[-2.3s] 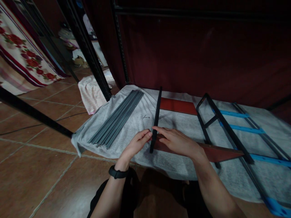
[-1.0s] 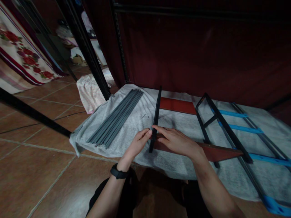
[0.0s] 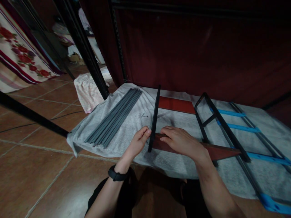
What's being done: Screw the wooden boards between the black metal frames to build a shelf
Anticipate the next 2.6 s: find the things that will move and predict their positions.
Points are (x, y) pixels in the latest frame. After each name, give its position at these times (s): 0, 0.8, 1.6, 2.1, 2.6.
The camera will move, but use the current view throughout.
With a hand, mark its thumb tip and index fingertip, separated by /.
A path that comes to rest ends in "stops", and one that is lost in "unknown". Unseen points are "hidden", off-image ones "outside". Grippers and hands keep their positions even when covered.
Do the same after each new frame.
left hand: (152, 131)/(147, 138) (152, 131)/(148, 139) (151, 128)/(148, 136) (148, 125)/(147, 132) (151, 126)/(148, 127)
right hand: (163, 138)/(161, 138) (162, 137)/(162, 139) (164, 138)/(161, 140) (164, 138)/(159, 135) (205, 126)/(196, 120)

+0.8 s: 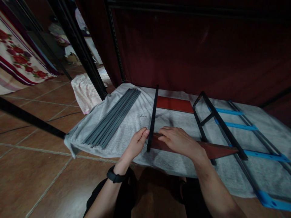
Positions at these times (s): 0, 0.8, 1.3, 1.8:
left hand: (150, 131)/(146, 139) (149, 128)/(146, 136) (145, 125)/(145, 132) (149, 126)/(146, 127)
right hand: (160, 137)/(160, 139) (161, 138)/(159, 140) (162, 138)/(157, 135) (202, 125)/(194, 119)

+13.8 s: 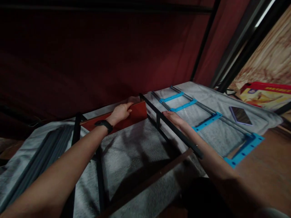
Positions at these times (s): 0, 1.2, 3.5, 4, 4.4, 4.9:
left hand: (132, 110)/(133, 104) (132, 108)/(134, 103) (132, 108)/(134, 103) (132, 109)/(134, 103) (131, 110)/(132, 105) (115, 117)/(117, 110)
right hand: (166, 112)/(163, 116) (168, 127)/(162, 130) unknown

